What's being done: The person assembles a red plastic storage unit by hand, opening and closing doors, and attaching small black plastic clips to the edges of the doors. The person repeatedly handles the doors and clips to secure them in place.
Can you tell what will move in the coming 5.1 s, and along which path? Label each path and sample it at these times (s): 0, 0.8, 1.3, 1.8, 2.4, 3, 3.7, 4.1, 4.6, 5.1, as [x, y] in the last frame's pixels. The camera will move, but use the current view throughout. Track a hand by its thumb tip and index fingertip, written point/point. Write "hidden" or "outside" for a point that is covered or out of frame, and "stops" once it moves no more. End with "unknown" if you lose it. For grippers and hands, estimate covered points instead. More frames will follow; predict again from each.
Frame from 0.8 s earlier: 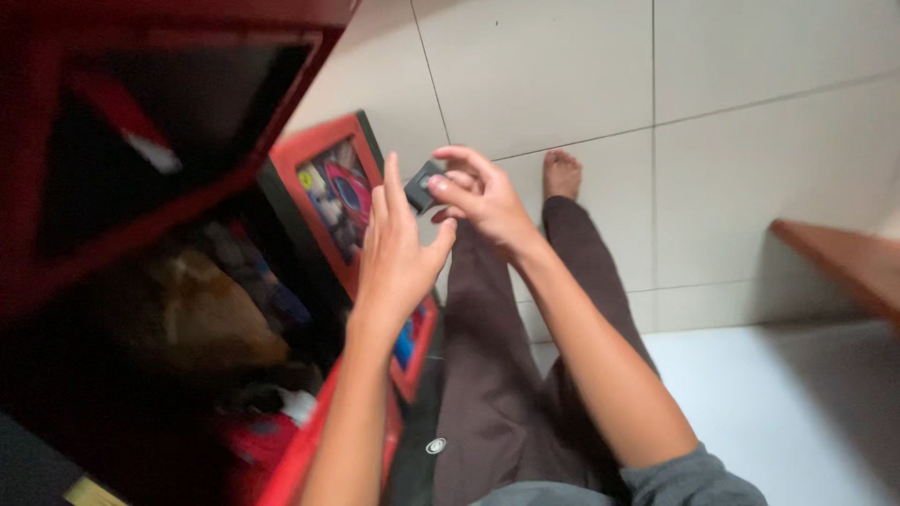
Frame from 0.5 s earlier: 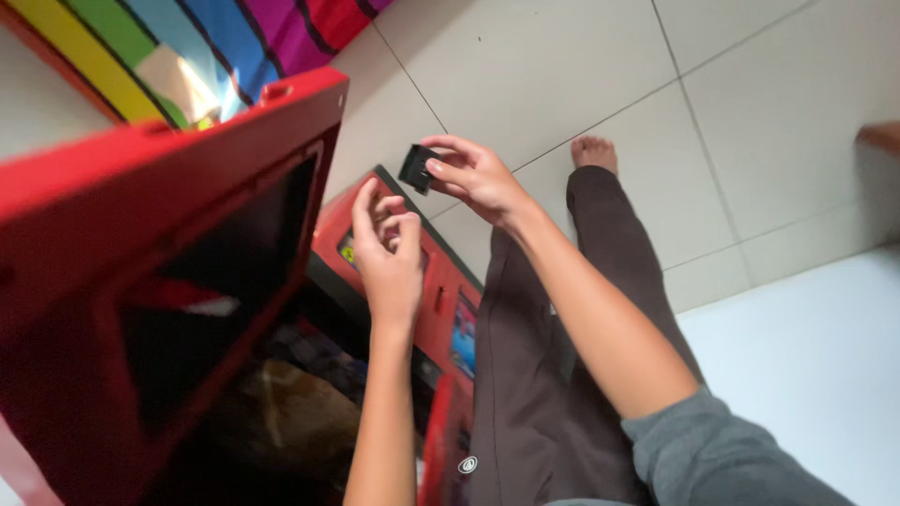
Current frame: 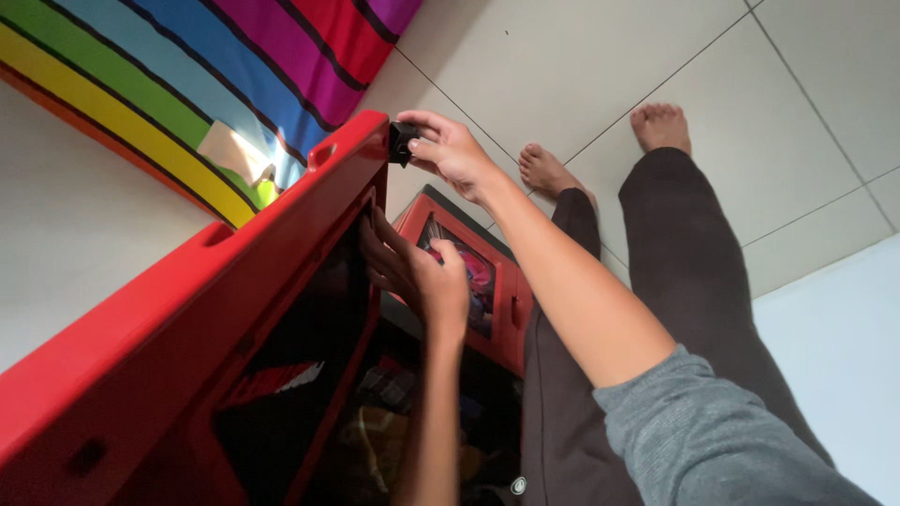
small black plastic clip: [402, 142] [405, 133] [395, 130] hidden hidden hidden [205, 352] outside outside hidden
red plastic cabinet door: [225, 337] [246, 319] [264, 311] [258, 313] [255, 312] [262, 308] [116, 483] outside outside outside
red plastic cabinet door: [512, 452] [512, 452] [512, 452] [512, 452] [512, 452] [512, 452] [512, 452] [512, 452] [512, 452] [474, 469]
left hand: [434, 240]/[371, 208] [441, 244]/[394, 209] [445, 246]/[395, 213] [445, 246]/[414, 211] [448, 238]/[410, 212] [452, 240]/[416, 213] [406, 349]/[365, 316] outside/[402, 497] outside [410, 474]/[428, 482]
right hand: [411, 144]/[399, 118] [408, 138]/[384, 113] [410, 126]/[386, 115] [399, 127]/[390, 130] [394, 132]/[386, 146] [402, 138]/[394, 157] [178, 313]/[182, 318] outside outside outside

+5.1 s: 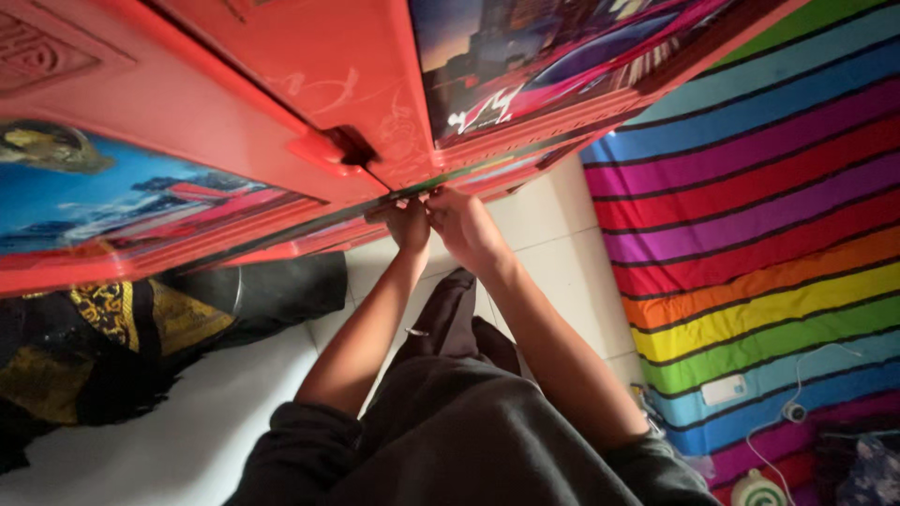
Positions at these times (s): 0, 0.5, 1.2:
red plastic cabinet door: [499, 166] [429, 172] [429, 172]
red plastic cabinet door: [309, 232] [272, 272] hidden
left hand: [411, 195]/[375, 204] [409, 254]/[411, 241] [852, 455]/outside
right hand: [436, 206]/[419, 187] [603, 261]/[577, 211] outside

